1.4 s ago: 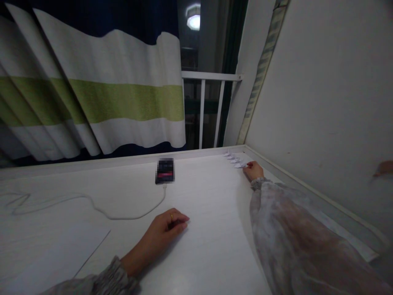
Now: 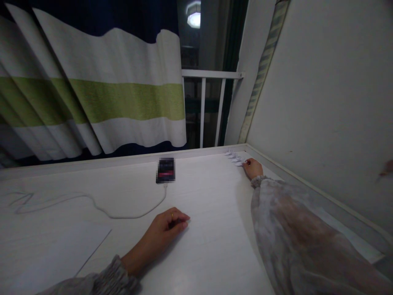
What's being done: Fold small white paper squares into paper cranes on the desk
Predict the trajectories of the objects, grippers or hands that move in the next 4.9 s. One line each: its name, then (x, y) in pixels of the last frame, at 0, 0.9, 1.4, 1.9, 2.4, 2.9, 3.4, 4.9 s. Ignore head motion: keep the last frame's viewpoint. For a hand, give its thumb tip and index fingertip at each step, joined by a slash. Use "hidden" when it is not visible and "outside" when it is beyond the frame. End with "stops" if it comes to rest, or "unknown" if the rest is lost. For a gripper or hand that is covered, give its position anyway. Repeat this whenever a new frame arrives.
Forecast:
white paper square: (66, 255) (66, 255) (66, 255) (62, 247) (76, 244) (71, 244) (70, 245) (177, 205)
left hand: (187, 223)/(190, 224) (184, 224)/(188, 222) (114, 259)/(119, 240) (78, 266)/(77, 268) (62, 266)/(73, 265) (61, 267)/(72, 263) (53, 270)/(43, 255) (164, 214)/(165, 210)
right hand: (243, 164)/(244, 163) (239, 181)/(238, 169) (174, 217)/(164, 210) (174, 216)/(165, 217) (173, 219)/(164, 221) (173, 220)/(164, 222) (172, 222)/(164, 224) (177, 211)/(176, 207)

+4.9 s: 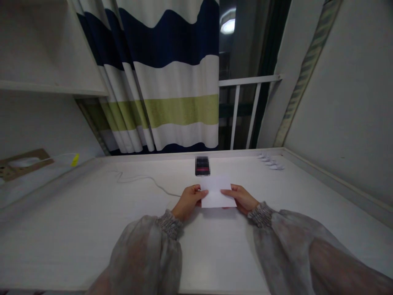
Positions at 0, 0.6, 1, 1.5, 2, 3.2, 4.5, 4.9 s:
white paper square: (217, 192) (219, 200) (217, 199) (224, 208) (224, 201) (225, 201) (228, 211) (226, 205)
left hand: (210, 193)/(209, 192) (203, 184)/(211, 192) (211, 196)/(210, 191) (219, 202)/(214, 190) (216, 197)/(214, 199) (216, 196)/(214, 200) (219, 200)/(218, 201) (214, 195)/(214, 197)
right hand: (220, 193)/(218, 191) (220, 196)/(216, 190) (223, 207)/(213, 188) (216, 200)/(218, 204) (219, 194)/(219, 197) (220, 194)/(220, 199) (220, 192)/(219, 196) (219, 192)/(217, 195)

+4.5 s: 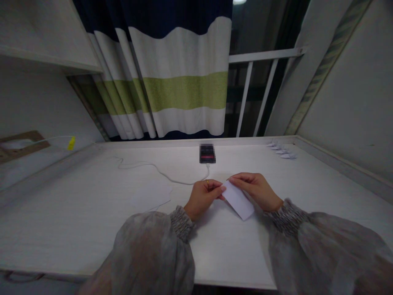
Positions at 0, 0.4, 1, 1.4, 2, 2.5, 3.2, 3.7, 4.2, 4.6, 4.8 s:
white paper square: (236, 200) (233, 193) (231, 188) (231, 185) (231, 186) (232, 187) (229, 197) (221, 188) (223, 188) (226, 200) (225, 202)
left hand: (228, 189)/(226, 189) (223, 183)/(222, 185) (220, 181)/(218, 181) (224, 185)/(221, 179) (222, 182)/(221, 179) (221, 181)/(220, 180) (226, 185)/(224, 187) (215, 177)/(212, 179) (218, 178)/(217, 180) (225, 190)/(225, 190) (224, 192)/(225, 193)
right hand: (230, 180)/(227, 184) (229, 180)/(225, 183) (229, 180)/(227, 184) (230, 178)/(229, 182) (231, 178)/(228, 182) (231, 178)/(228, 182) (226, 189)/(224, 195) (232, 180)/(234, 188) (227, 181)/(226, 183) (226, 189)/(225, 195) (226, 191)/(224, 197)

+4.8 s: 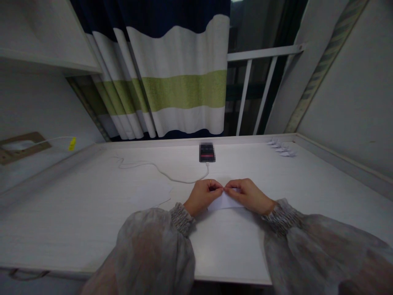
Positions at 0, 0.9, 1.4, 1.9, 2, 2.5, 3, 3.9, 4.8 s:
white paper square: (225, 200) (234, 187) (226, 200) (224, 194) (221, 189) (222, 181) (223, 187) (224, 183) (229, 186)
left hand: (223, 190)/(224, 191) (215, 181)/(215, 183) (225, 191)/(225, 192) (221, 185)/(220, 187) (218, 182)/(217, 184) (219, 177)/(217, 177) (221, 179)/(222, 182) (222, 184)/(219, 178) (225, 184)/(224, 184)
right hand: (225, 189)/(224, 195) (238, 176)/(238, 181) (227, 188)/(225, 192) (237, 176)/(238, 181) (238, 171)/(239, 176) (223, 181)/(223, 182) (227, 183)/(219, 182) (231, 188)/(221, 168) (230, 179)/(229, 181)

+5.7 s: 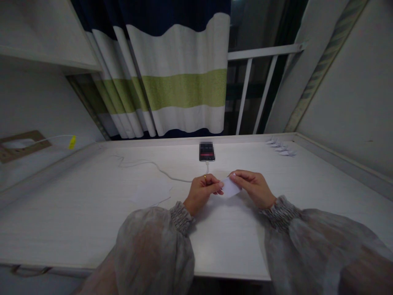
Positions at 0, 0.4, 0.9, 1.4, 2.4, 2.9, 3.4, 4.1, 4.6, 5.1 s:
white paper square: (230, 188) (229, 188) (228, 191) (226, 187) (224, 195) (216, 186) (221, 188) (229, 187) (230, 186) (221, 191)
left hand: (225, 184)/(220, 187) (225, 184)/(219, 187) (229, 185)/(225, 186) (223, 180)/(222, 184) (225, 183)/(222, 185) (214, 174)/(211, 178) (220, 176)/(218, 181) (220, 177)/(223, 176) (221, 179)/(224, 177) (217, 182)/(222, 181)
right hand: (231, 177)/(229, 182) (232, 175)/(229, 182) (228, 179)/(225, 186) (227, 178)/(224, 184) (225, 186)/(228, 194) (229, 177)/(230, 185) (227, 181)/(231, 186) (229, 182)/(231, 187) (230, 183)/(231, 186) (225, 183)/(228, 190)

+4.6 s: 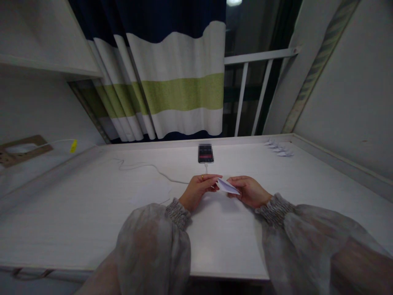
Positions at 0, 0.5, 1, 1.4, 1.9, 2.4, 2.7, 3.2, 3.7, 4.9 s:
white paper square: (228, 187) (219, 192) (220, 193) (219, 195) (219, 198) stops
left hand: (219, 180)/(222, 178) (215, 183)/(220, 182) (218, 184)/(222, 185) (221, 187)/(220, 192) (220, 188)/(218, 195) (219, 185)/(218, 191) (220, 184)/(218, 191) (221, 184)/(220, 190) (223, 183)/(219, 194) (224, 185)/(223, 190)
right hand: (227, 183)/(229, 186) (223, 183)/(226, 190) (225, 185)/(218, 185) (225, 183)/(222, 186) (229, 190)/(219, 189) (235, 192)/(218, 190) (235, 191)/(217, 189) (233, 183)/(221, 183) (226, 186)/(227, 192) (226, 186)/(229, 192)

